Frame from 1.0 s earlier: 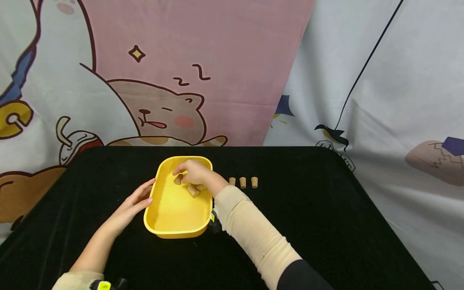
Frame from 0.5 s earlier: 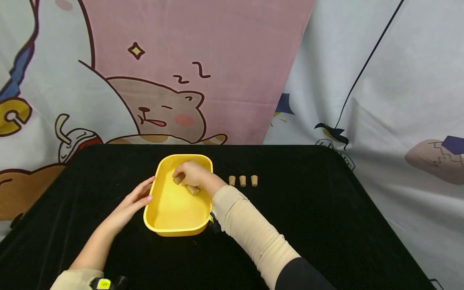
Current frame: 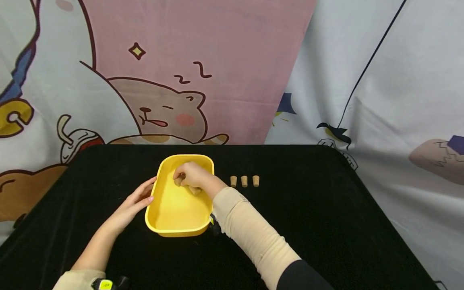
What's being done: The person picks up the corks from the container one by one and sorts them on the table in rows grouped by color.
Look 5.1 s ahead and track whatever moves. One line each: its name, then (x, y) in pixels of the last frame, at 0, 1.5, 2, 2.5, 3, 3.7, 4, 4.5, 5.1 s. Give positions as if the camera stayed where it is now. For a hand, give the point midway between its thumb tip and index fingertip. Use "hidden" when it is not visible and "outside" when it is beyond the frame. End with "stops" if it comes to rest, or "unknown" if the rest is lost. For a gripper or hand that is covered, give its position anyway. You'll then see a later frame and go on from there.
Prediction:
tan cork: (179, 180) (188, 167) (201, 165) (222, 165) (246, 165) (265, 172) (267, 174) (267, 179) (268, 181)
right hand: (182, 183) (190, 169) (204, 168) (225, 167) (249, 167) (269, 172) (271, 174) (272, 177) (273, 179)

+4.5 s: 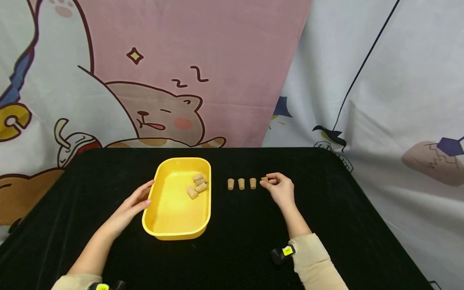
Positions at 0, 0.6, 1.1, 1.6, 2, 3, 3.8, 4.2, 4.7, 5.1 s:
right hand: (269, 179) (269, 181) (269, 181) (271, 181) (269, 175) (226, 173) (199, 179) (193, 184) (194, 190) (192, 195)

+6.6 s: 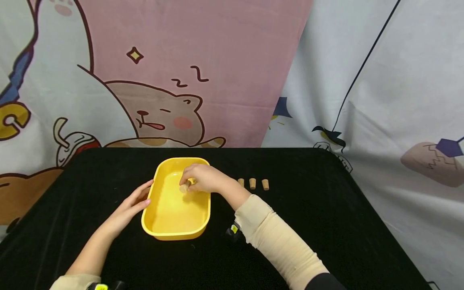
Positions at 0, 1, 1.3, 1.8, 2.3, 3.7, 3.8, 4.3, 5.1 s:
pale beige cork: (184, 188) (200, 176) (212, 175) (225, 183) (232, 195) (231, 200) stops
right hand: (189, 189) (206, 178) (215, 178) (230, 187) (236, 195) (236, 201) (235, 201) (238, 195) (216, 178)

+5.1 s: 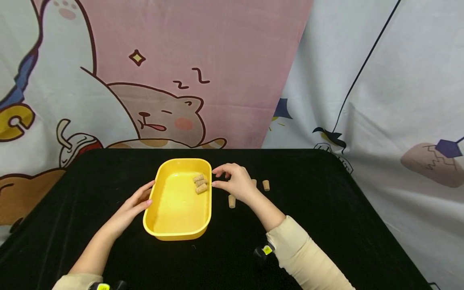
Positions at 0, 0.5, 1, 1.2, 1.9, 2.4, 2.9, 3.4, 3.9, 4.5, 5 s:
right hand: (217, 179) (205, 179) (200, 185) (200, 188) (201, 192) (202, 193) (202, 193) (202, 194) (200, 192) (198, 189) (201, 183)

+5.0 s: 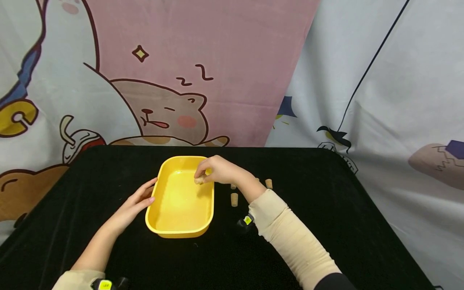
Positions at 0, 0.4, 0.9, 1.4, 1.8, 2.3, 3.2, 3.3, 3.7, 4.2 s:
pale beige cork: (200, 180) (213, 177) (228, 186) (242, 193) (246, 197) (247, 201) stops
right hand: (203, 181) (216, 180) (232, 188) (247, 196) (252, 200) (252, 204) (252, 203) (252, 202) (243, 193) (224, 183)

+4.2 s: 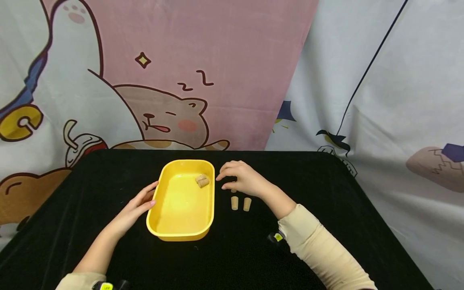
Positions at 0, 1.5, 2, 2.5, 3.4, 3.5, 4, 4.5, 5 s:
pale beige cork: (204, 183) (204, 183) (202, 183) (202, 184) (201, 180) (201, 179) (199, 175) (201, 171) (211, 173)
right hand: (224, 186) (204, 184) (204, 185) (206, 184) (202, 178) (202, 177) (200, 174) (203, 170) (215, 173)

